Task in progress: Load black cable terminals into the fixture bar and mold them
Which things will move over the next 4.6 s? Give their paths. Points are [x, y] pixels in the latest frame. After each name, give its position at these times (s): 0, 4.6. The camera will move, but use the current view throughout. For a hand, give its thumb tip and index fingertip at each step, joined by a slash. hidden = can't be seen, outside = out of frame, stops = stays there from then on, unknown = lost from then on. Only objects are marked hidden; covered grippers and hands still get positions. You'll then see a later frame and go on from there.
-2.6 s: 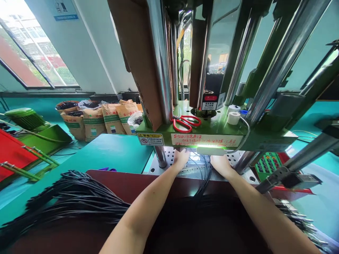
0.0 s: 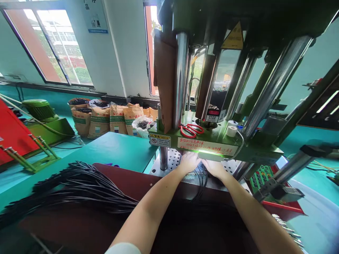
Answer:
small bunch of black cables: [202, 183] [204, 190]

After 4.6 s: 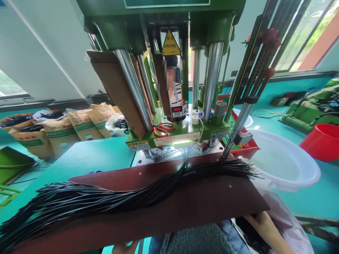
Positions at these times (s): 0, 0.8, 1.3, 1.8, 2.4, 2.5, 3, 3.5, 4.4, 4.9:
small bunch of black cables: hidden hidden hidden hidden hidden hidden [220, 169] [212, 226] [203, 211] [198, 201]
right hand: [244, 211]/[246, 207] [187, 152]/[189, 151] [213, 155]/[214, 155] [228, 182]/[222, 182] [209, 185]/[213, 194] [207, 202]/[210, 208] [247, 152]/[240, 144] [206, 228]/[192, 223] [213, 169]/[208, 163] [213, 230]/[205, 239]

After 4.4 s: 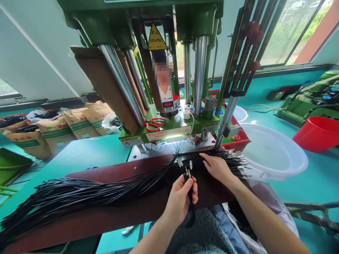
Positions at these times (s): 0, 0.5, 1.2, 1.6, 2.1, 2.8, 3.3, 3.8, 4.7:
small bunch of black cables: [190, 198] [185, 189] [202, 196] [201, 195] [204, 199] [211, 202] [207, 214] [191, 200] [195, 211]
left hand: [196, 178]/[195, 181] [184, 162]/[184, 165] [210, 179]/[211, 179] [204, 174]/[206, 178] [210, 178]/[208, 190] [216, 190]/[221, 193] [219, 186]/[222, 198] [194, 168]/[195, 175] [213, 181]/[206, 183]
right hand: [204, 161]/[200, 156] [199, 213]/[192, 221] [203, 173]/[197, 170] [210, 167]/[200, 167] [205, 172]/[197, 170] [209, 175]/[199, 177] [202, 176]/[193, 177] unknown

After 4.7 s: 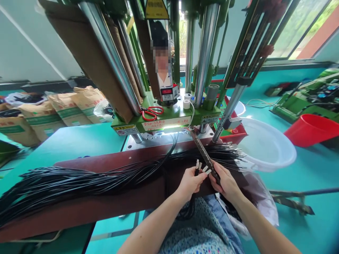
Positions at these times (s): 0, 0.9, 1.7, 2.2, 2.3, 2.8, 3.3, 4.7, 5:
small bunch of black cables: [191, 200] [189, 201] [188, 202] [187, 203] [188, 203] [189, 204] [186, 204] stops
metal fixture bar: [204, 155] [205, 158] [200, 156] [196, 156] [196, 157] [195, 159] [196, 156] [193, 163] [193, 164]
left hand: [211, 172]/[203, 174] [210, 171]/[203, 174] [204, 169]/[200, 173] [202, 168]/[198, 172] [197, 164]/[194, 169] [199, 165]/[195, 170] [182, 159]/[187, 164] [184, 161]/[184, 169] [183, 161]/[184, 168]
right hand: [213, 163]/[205, 158] [211, 166]/[205, 160] [209, 167]/[205, 159] [205, 169]/[202, 160] [206, 168]/[202, 161] [205, 169]/[202, 161] [206, 169]/[202, 161] [206, 174]/[200, 165] [206, 174]/[200, 166]

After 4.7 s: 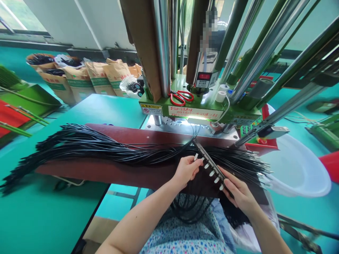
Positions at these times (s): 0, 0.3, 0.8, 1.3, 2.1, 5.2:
small bunch of black cables: [192, 140] [192, 140] [192, 140] [192, 140] [192, 140] [196, 129]
small bunch of black cables: [194, 200] [194, 200] [195, 200] [196, 203] [203, 191] [210, 157]
metal fixture bar: [210, 163] [210, 163] [211, 163] [209, 164] [221, 160] [210, 141]
left hand: [204, 159]/[201, 166] [204, 158]/[201, 165] [201, 157]/[198, 166] [198, 158]/[194, 168] [201, 160]/[199, 152] [199, 118]/[199, 112]
right hand: [224, 179]/[217, 167] [223, 179]/[216, 168] [224, 178]/[217, 168] [224, 178]/[216, 170] [236, 172]/[229, 165] unknown

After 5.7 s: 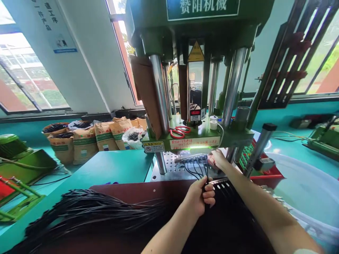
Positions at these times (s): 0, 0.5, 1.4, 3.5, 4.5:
small bunch of black cables: [204, 185] [198, 238] [145, 185] [149, 176] [149, 176]
small bunch of black cables: [228, 205] [228, 205] [222, 208] [209, 175] [206, 176]
metal fixture bar: [192, 158] [196, 164] [193, 178] stops
metal fixture bar: [219, 181] [219, 181] [209, 183] hidden hidden
left hand: [206, 175]/[210, 179] [201, 233]/[206, 245] [134, 162]/[128, 163] [192, 156]/[192, 157] [190, 157]/[188, 157]
right hand: [207, 148]/[205, 151] [213, 153]/[210, 158] [226, 177]/[222, 179] [203, 153]/[205, 152] [201, 157]/[199, 155]

